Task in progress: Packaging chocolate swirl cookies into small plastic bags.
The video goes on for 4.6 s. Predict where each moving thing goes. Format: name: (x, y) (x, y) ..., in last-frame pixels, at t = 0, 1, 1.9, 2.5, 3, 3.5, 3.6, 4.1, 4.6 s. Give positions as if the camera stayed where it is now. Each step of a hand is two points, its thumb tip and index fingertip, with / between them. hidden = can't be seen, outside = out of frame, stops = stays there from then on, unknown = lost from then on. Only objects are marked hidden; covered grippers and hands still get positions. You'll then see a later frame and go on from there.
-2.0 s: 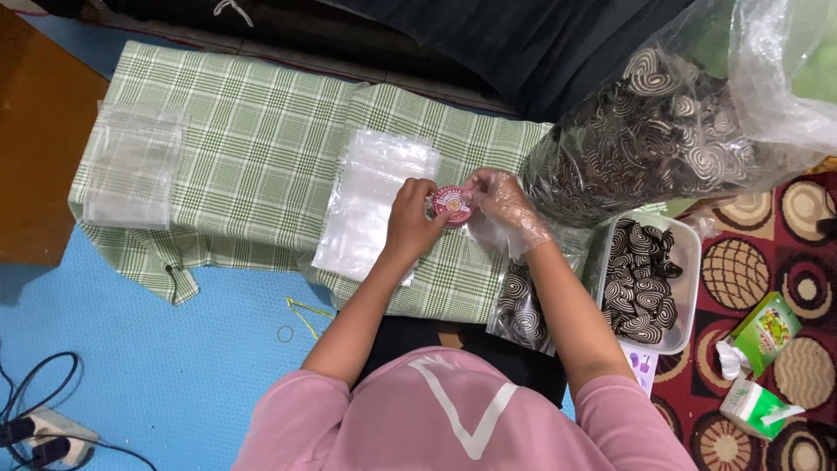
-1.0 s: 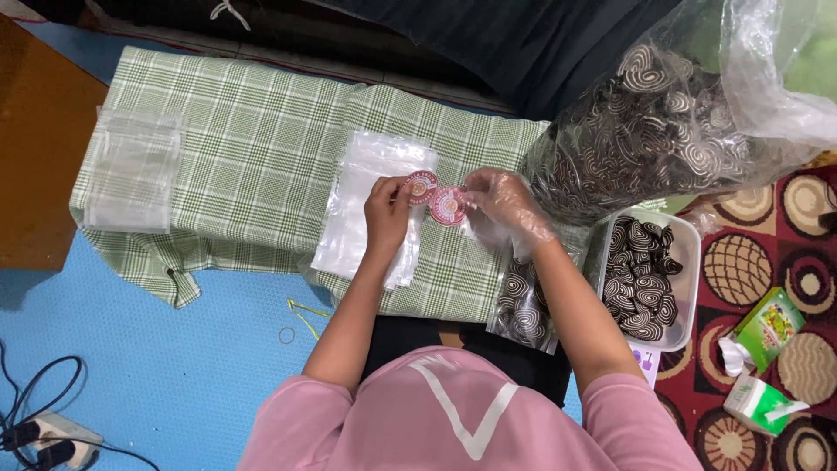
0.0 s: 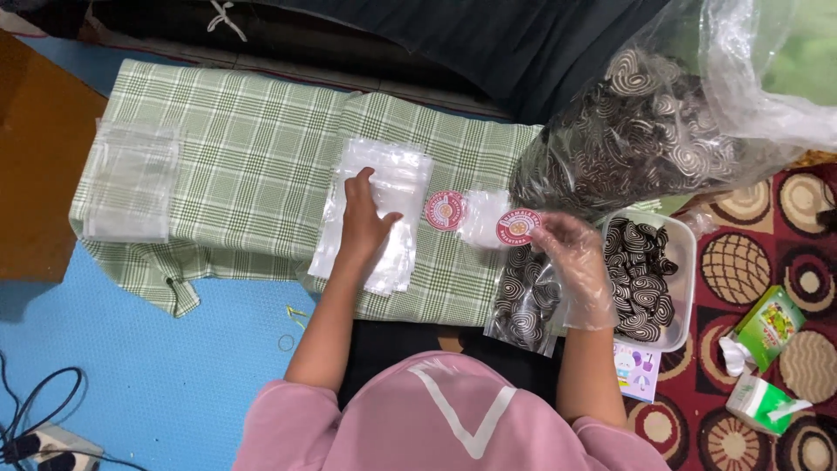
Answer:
round pink label: (518, 226) (530, 237) (505, 257) (531, 240) (494, 242) (475, 250) (477, 247) (480, 254) (472, 260)
small clear plastic sleeve: hidden (446, 211) (486, 262) (467, 248) (466, 249) (470, 251) (473, 250) (477, 255) (474, 258)
left hand: (398, 219)/(372, 172) (437, 221)/(419, 214) (484, 279)/(485, 262) (478, 260)/(473, 252) (474, 259)/(471, 252) (476, 261)/(470, 254) (473, 261)/(467, 241) stops
right hand: (527, 235)/(536, 222) (538, 245)/(543, 236) (516, 261)/(517, 253) (537, 251)/(548, 238) (511, 240)/(516, 240) (498, 246)/(496, 246) (497, 245)/(497, 244) (496, 245)/(501, 237) (490, 253)/(491, 247)

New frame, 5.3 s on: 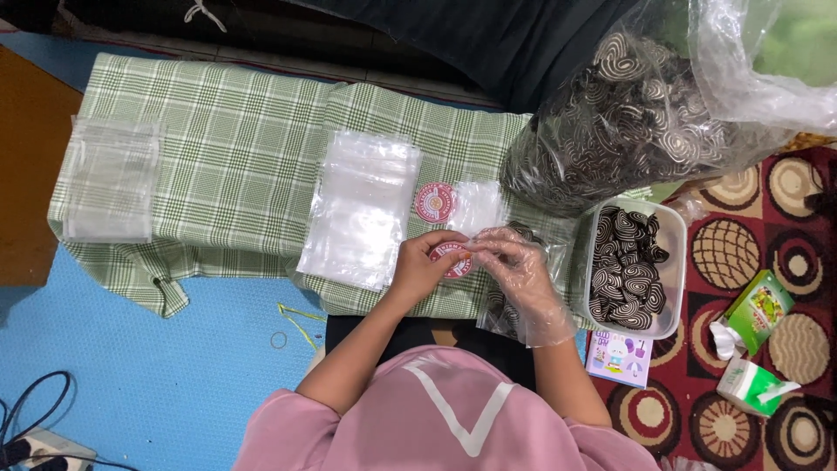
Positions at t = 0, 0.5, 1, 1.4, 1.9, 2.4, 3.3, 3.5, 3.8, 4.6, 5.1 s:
round pink label: (452, 259) (452, 260) (455, 267) (480, 279) (524, 243) (523, 280) (514, 270) (557, 243) (555, 198) (525, 220) (514, 240)
small clear plastic sleeve: (455, 256) (454, 257) (457, 264) (482, 277) (524, 243) (525, 279) (515, 268) (558, 243) (557, 198) (527, 219) (515, 239)
clear pouch filled with swirl cookies: (515, 288) (515, 288) (515, 288) (515, 288) (520, 287) (529, 288) (494, 259) (497, 251) (507, 247) (502, 239) (503, 241)
left hand: (467, 254)/(466, 238) (468, 252)/(466, 237) (472, 258)/(470, 243) (483, 256)/(487, 244) (507, 292)/(488, 252) (522, 329)/(507, 264) (491, 298)/(452, 223) (492, 294)/(459, 225) (496, 293)/(469, 227) (497, 279)/(472, 218) (495, 277)/(473, 219)
right hand: (472, 255)/(470, 249) (473, 258)/(470, 251) (473, 268)/(472, 259) (493, 270)/(493, 267) (545, 247)/(541, 248) (553, 283)/(549, 285) (540, 268)/(539, 269) (585, 250)/(592, 250) (598, 207)/(583, 202) (550, 204)/(534, 202) (552, 222)/(537, 221)

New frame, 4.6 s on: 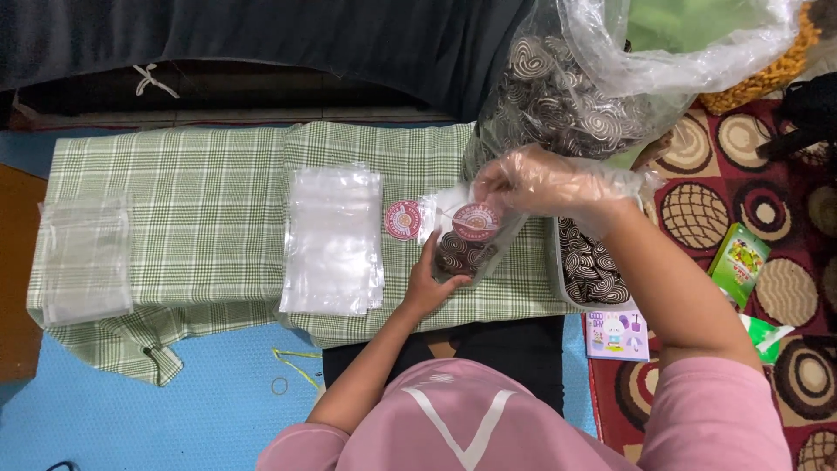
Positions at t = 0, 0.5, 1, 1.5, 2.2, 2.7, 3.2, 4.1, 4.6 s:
round pink label: (476, 221) (474, 242) (470, 251) (470, 245) (465, 261) (464, 258) (466, 258) (462, 266) (462, 268)
small clear plastic sleeve: (477, 220) (475, 240) (471, 249) (470, 243) (465, 259) (464, 256) (466, 257) (462, 265) (462, 267)
left hand: (473, 283)/(438, 229) (471, 282)/(439, 230) (472, 280)/(439, 229) (473, 279)/(437, 226) (473, 280)/(438, 227) (471, 279)/(434, 226) (462, 258)/(448, 197) (470, 237)/(471, 218) (478, 250)/(468, 212)
right hand: (495, 201)/(481, 203) (504, 218)/(492, 220) (489, 234)/(488, 232) (478, 227)/(479, 225) (483, 245)/(483, 244) (500, 220)/(499, 203) (505, 231)/(526, 197) (498, 228)/(503, 229) (495, 224)/(500, 225)

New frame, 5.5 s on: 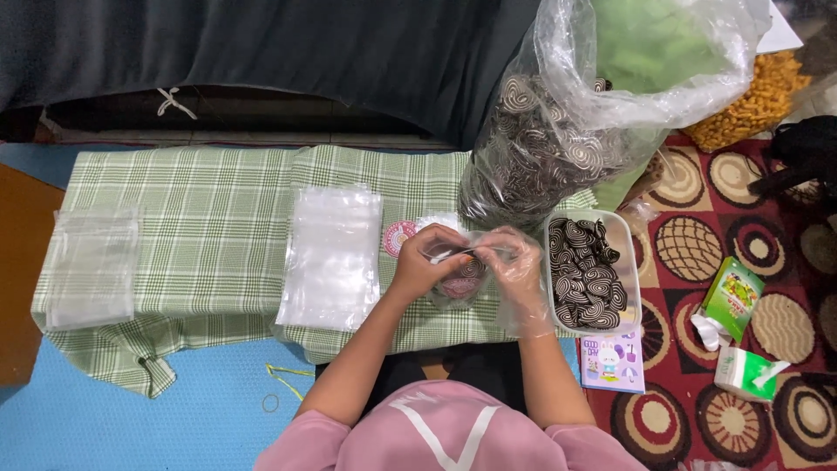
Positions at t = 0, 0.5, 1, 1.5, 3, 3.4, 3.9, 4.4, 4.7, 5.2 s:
clear pouch filled with swirl cookies: (460, 270) (458, 271) (457, 271) (458, 274) (451, 275) (447, 277) (444, 280) (452, 282) (464, 283) (466, 283)
left hand: (472, 260)/(462, 244) (469, 264)/(463, 242) (461, 252)/(456, 247) (460, 258)/(452, 256) (445, 259)/(439, 255) (439, 253)/(434, 256) (436, 259)/(433, 264) (438, 271)/(434, 276) (437, 273)/(434, 278) (449, 284)/(446, 264)
right hand: (467, 251)/(473, 248) (463, 250)/(471, 246) (465, 252)/(472, 250) (477, 246)/(481, 252) (455, 251)/(470, 257) (450, 252)/(467, 258) (441, 262)/(457, 270) (459, 268)/(459, 277) (495, 275)/(496, 275) (495, 272)/(483, 272)

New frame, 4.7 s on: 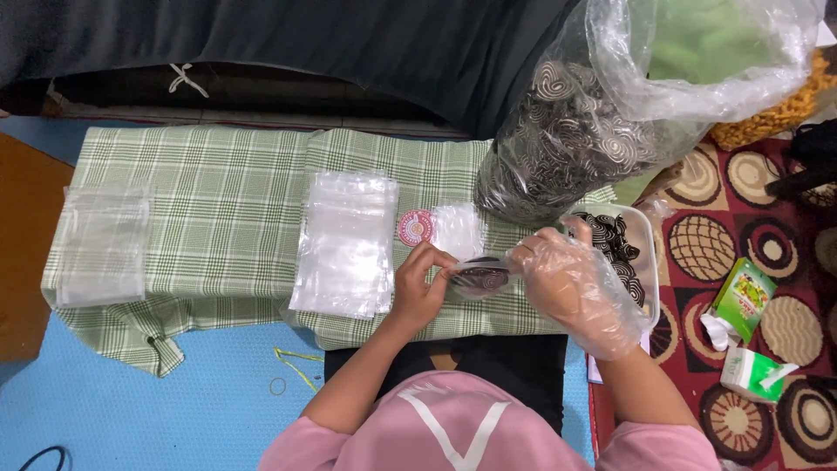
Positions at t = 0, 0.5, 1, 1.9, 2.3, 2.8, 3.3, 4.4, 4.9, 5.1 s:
clear pouch filled with swirl cookies: (481, 275) (482, 275) (478, 277) (476, 277) (435, 233) (460, 142) stops
left hand: (454, 264)/(451, 269) (464, 276)/(461, 255) (488, 316)/(441, 273) (483, 298)/(438, 255) (465, 261)/(395, 215) (476, 185)/(446, 126) (469, 187)/(454, 129) (473, 195)/(432, 137) (393, 241)/(385, 204) (367, 260)/(341, 230)
right hand: (513, 268)/(515, 268) (513, 266)/(500, 265) (527, 261)/(512, 277) (518, 276)/(504, 268) (490, 289)/(494, 266) (494, 286)/(498, 264) (497, 283)/(498, 266) stops

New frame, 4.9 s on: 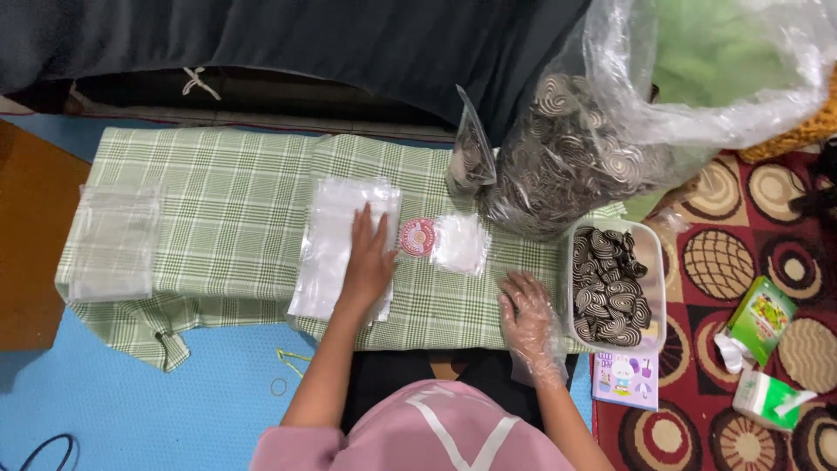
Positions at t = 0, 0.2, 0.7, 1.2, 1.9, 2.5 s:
empty clear zip pouch: (348, 249) (348, 249) (346, 250) (349, 251) (462, 274) (465, 290)
left hand: (393, 252)/(386, 215) (367, 270)/(342, 239) (352, 269)/(316, 233) (346, 269)/(297, 221) (448, 256)/(429, 211) (444, 251)/(459, 239)
right hand: (498, 296)/(499, 281) (498, 295)/(497, 279) (496, 294)/(496, 278) (519, 298)/(513, 292) (487, 271)/(505, 243) (493, 272)/(516, 237)

